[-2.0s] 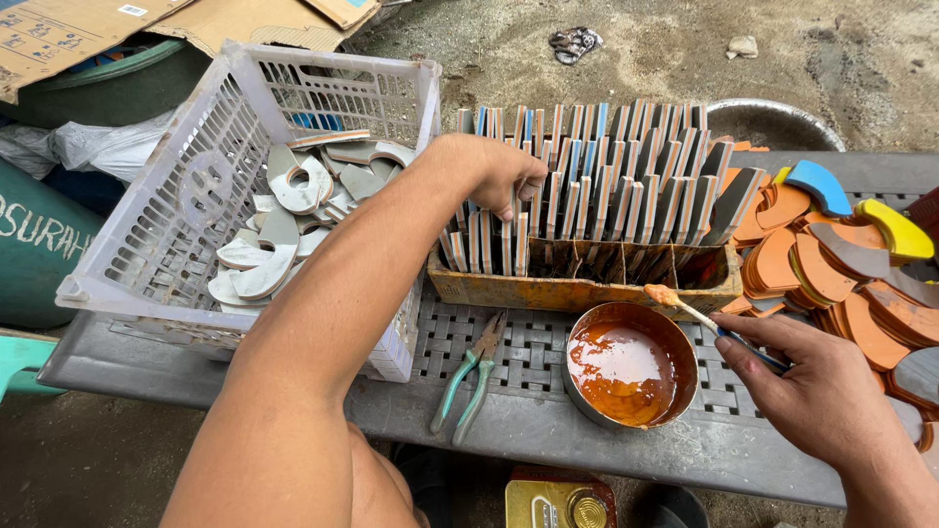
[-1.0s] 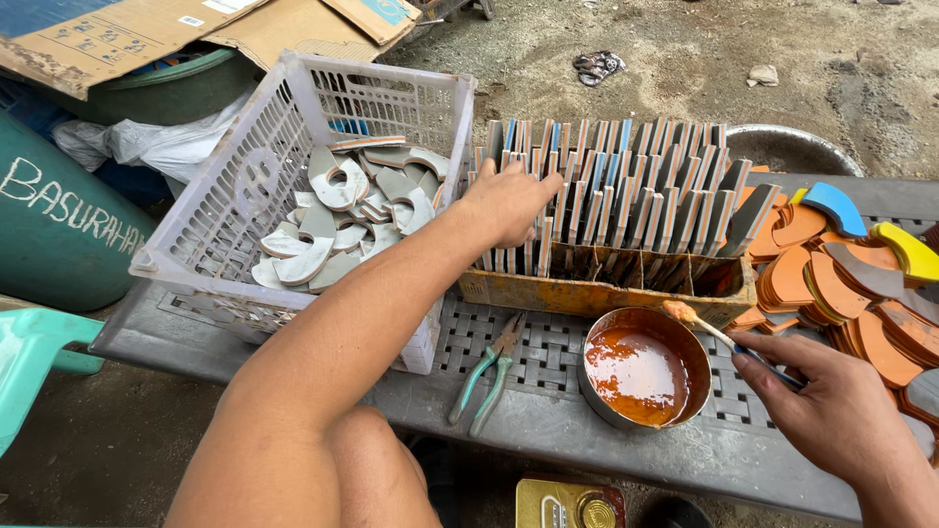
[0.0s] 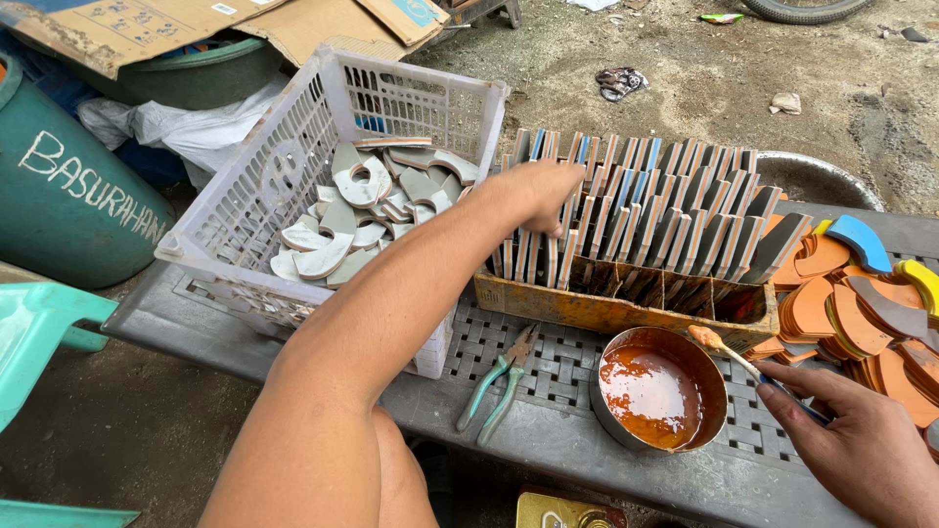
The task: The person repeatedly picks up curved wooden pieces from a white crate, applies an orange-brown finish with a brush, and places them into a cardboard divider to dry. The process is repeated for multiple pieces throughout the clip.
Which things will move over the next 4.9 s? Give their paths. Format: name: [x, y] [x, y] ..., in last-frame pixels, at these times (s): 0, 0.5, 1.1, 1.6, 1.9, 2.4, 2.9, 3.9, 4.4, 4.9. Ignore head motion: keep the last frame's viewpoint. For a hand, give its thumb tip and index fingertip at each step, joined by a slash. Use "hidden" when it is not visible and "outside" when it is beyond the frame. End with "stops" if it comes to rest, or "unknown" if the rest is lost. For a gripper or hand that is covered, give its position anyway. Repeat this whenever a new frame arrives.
toothbrush-style brush with white and dark blue handle: [757, 374] [752, 375] [747, 387] [743, 393] [720, 400] [689, 412] [755, 381] [820, 413] [623, 383] [654, 366]
curved gray layered piece with orange edge stripe: hidden hidden hidden hidden [337, 125] [558, 326] [535, 328] [551, 346] [571, 367] [567, 357]
left hand: [556, 238]/[569, 184] [557, 221]/[553, 178] [385, 282]/[365, 257] [379, 244]/[368, 233] [337, 152]/[347, 145] [542, 362]/[550, 359] [521, 365]/[525, 367] [550, 387]/[547, 382] [577, 404]/[574, 396] [569, 401]/[566, 395]
right hand: [763, 398]/[766, 372] [764, 401]/[768, 376] [754, 408]/[755, 379] [756, 412]/[758, 398] [730, 410]/[730, 397] [689, 414]/[694, 419] [756, 405]/[757, 385] [836, 422]/[792, 402] [637, 414]/[631, 379] [666, 400]/[666, 361]

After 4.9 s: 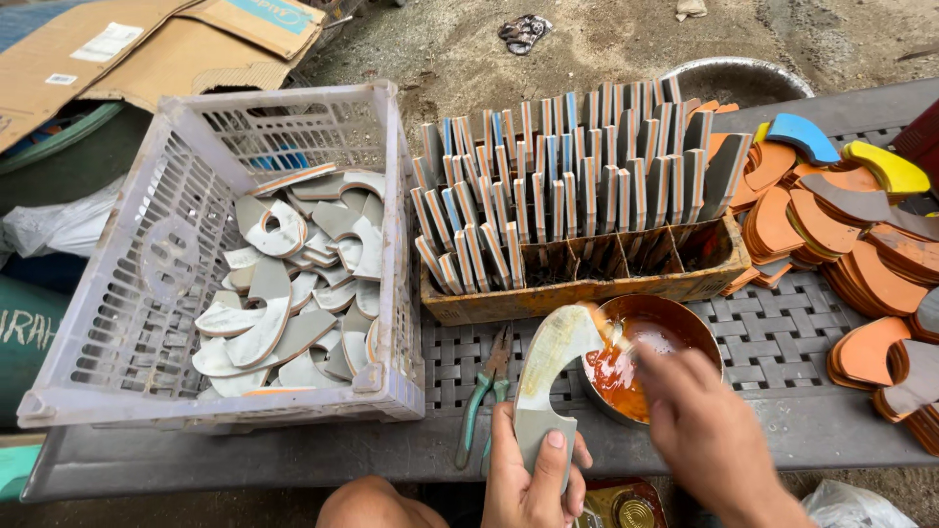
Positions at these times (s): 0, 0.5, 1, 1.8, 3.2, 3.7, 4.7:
toothbrush-style brush with white and dark blue handle: [634, 352] [627, 334] [593, 375] [626, 359] [637, 392] [704, 296] [678, 370]
curved gray layered piece with orange edge stripe: [540, 373] [513, 365] [513, 375] [540, 377] [534, 381] [524, 379] [578, 413]
left hand: [555, 425]/[552, 413] [540, 423]/[534, 409] [542, 430]/[532, 420] [549, 432]/[546, 408] [544, 427]/[542, 406] [532, 435]/[522, 393] [536, 455]/[544, 413]
right hand: [656, 386]/[644, 343] [633, 373]/[631, 343] [596, 384]/[598, 353] [656, 401]/[638, 368] [657, 416]/[638, 380] [704, 322]/[715, 292] [703, 398]/[684, 372]

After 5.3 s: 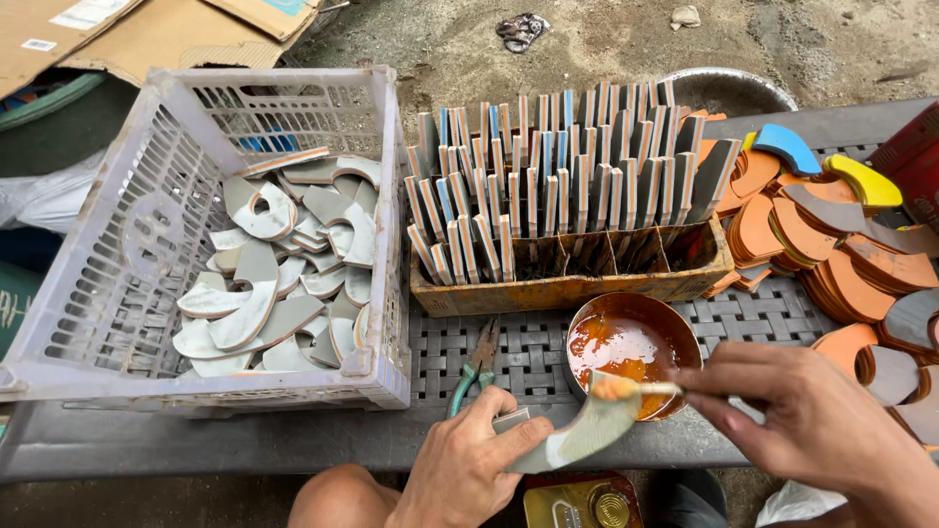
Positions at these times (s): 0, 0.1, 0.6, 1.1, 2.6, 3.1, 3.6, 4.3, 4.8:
toothbrush-style brush with white and dark blue handle: [675, 389] [682, 339] [632, 384] [603, 420] [793, 305] [810, 311] [801, 319] [752, 324] [744, 335]
curved gray layered piece with orange edge stripe: [584, 431] [587, 422] [555, 398] [549, 380] [533, 266] [519, 235] [532, 250] [521, 246] [521, 246]
left hand: [514, 467]/[545, 421] [510, 464]/[542, 419] [508, 441]/[515, 394] [504, 432]/[504, 387] [523, 290]/[510, 233] [507, 221]/[511, 208] [521, 267]/[527, 244] [289, 318]/[284, 301] [250, 284]/[294, 265]
right hand: [700, 409]/[677, 385] [720, 365]/[712, 341] [658, 413]/[635, 381] [637, 445]/[611, 416] [806, 330]/[805, 295] [822, 337]/[825, 302] [816, 347]/[812, 312] [757, 345]/[753, 316] [755, 352]/[749, 324]

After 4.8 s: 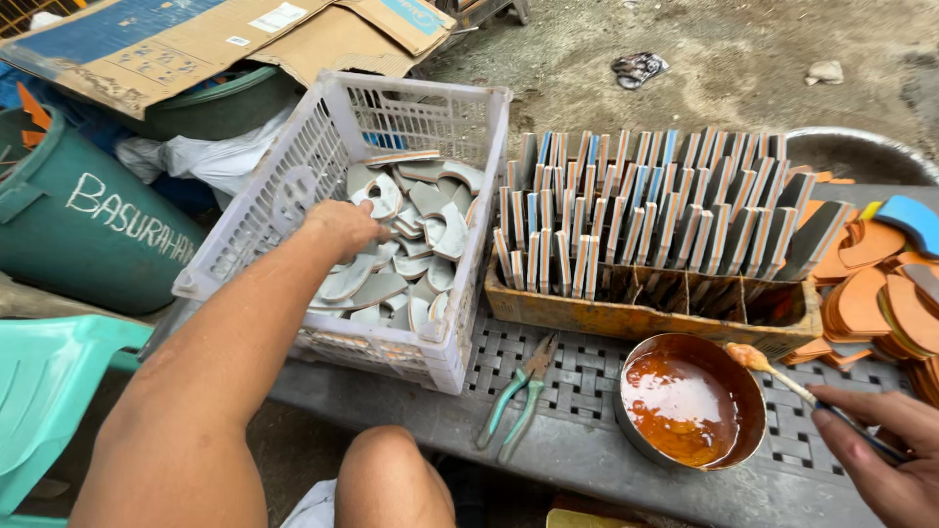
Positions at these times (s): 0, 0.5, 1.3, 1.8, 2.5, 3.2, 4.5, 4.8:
toothbrush-style brush with white and dark blue handle: [810, 397] [722, 404] [720, 428] [694, 456] [705, 388] [683, 369] [653, 401] [658, 407]
curved gray layered piece with orange edge stripe: [352, 273] [359, 136] [565, 333] [564, 330] [609, 359] [599, 355] [613, 361] [618, 366]
left hand: [350, 251]/[387, 243] [340, 155]/[314, 136] [566, 380]/[544, 359] [559, 377]/[548, 362] [611, 408]/[605, 394] [599, 404]/[596, 390] [604, 416]/[607, 389] [609, 419]/[610, 398]
right hand: [819, 418]/[818, 388] [727, 415]/[733, 396] [739, 441]/[733, 436] [698, 465]/[699, 452] [724, 412]/[727, 387] [686, 391]/[697, 366] [686, 439]/[663, 391] [705, 445]/[675, 397]

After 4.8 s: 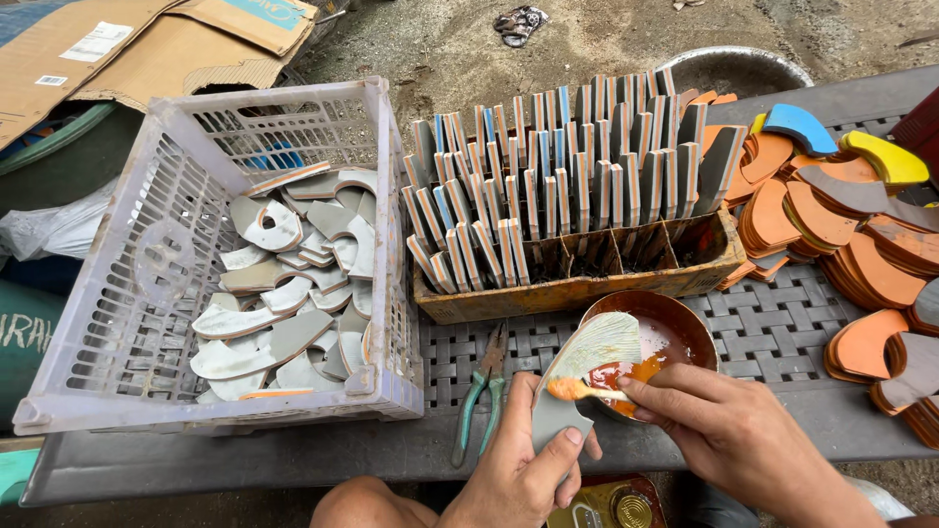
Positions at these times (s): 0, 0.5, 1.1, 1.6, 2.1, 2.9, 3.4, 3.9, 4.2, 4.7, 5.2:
toothbrush-style brush with white and dark blue handle: [619, 395] [656, 393] [594, 376] [629, 324] [682, 344] [724, 347] [712, 386] [728, 381] [731, 376] [653, 397] [610, 400]
curved gray layered piece with orange edge stripe: [569, 373] [568, 373] [548, 356] [517, 339] [585, 387] [606, 397] [621, 429] [611, 418] [600, 409] [568, 382] [559, 374]
left hand: [574, 428]/[571, 401] [573, 426]/[569, 404] [564, 414]/[552, 388] [548, 400]/[530, 371] [547, 424]/[549, 383] [544, 435]/[557, 395] [537, 439]/[567, 418] [530, 457]/[559, 410] [522, 451]/[546, 402] [512, 428]/[519, 383] [498, 425]/[507, 378]
right hand: [673, 421]/[633, 380] [673, 412]/[640, 377] [622, 404]/[614, 374] [636, 356]/[642, 326] [709, 371]/[704, 348] [750, 372]/[740, 340] [755, 408]/[731, 384] [742, 402]/[724, 381] [749, 399]/[732, 367] [677, 426]/[655, 397] [641, 422]/[622, 386]

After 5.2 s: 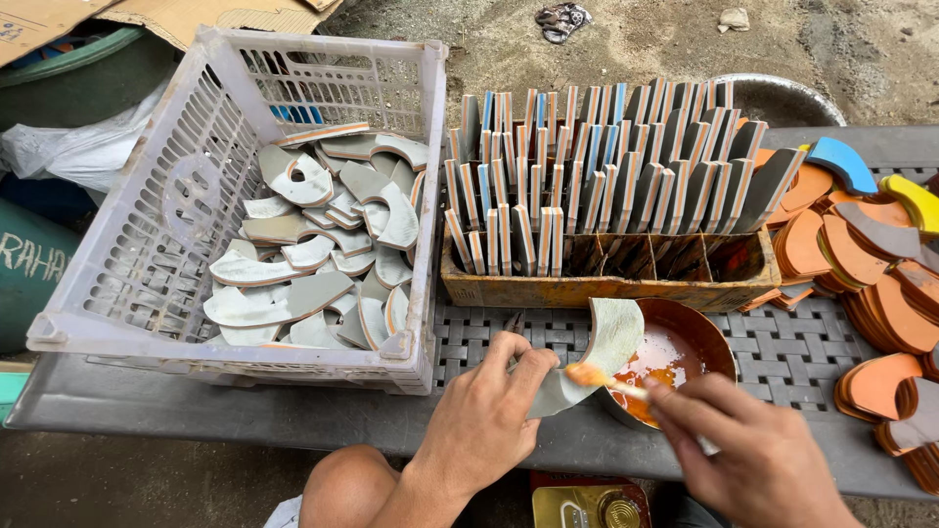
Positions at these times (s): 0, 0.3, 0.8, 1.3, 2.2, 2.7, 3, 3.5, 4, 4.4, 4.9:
toothbrush-style brush with white and dark blue handle: [643, 395] [642, 392] [643, 412] [666, 384] [741, 321] [879, 269] [847, 277] [863, 290] [854, 295] [834, 296] [827, 302]
curved gray layered piece with orange edge stripe: [596, 362] [589, 362] [590, 361] [595, 357] [611, 371] [567, 333] [613, 262] [579, 231] [583, 232] [577, 245] [578, 240]
left hand: [524, 405]/[543, 359] [518, 407]/[535, 357] [523, 405]/[540, 359] [528, 404]/[542, 355] [548, 409]/[556, 368] [547, 400]/[523, 326] [597, 288]/[565, 239] [556, 191]/[573, 189] [567, 201]/[588, 178] [556, 233]/[593, 200] [556, 202]/[583, 185]
right hand: [672, 420]/[658, 382] [677, 420]/[662, 388] [688, 443]/[654, 406] [697, 415]/[689, 382] [760, 351]/[765, 326] [881, 291]/[900, 261] [853, 302]/[862, 273] [874, 315]/[881, 282] [867, 322]/[866, 288] [846, 323]/[851, 294] [837, 327]/[840, 299]

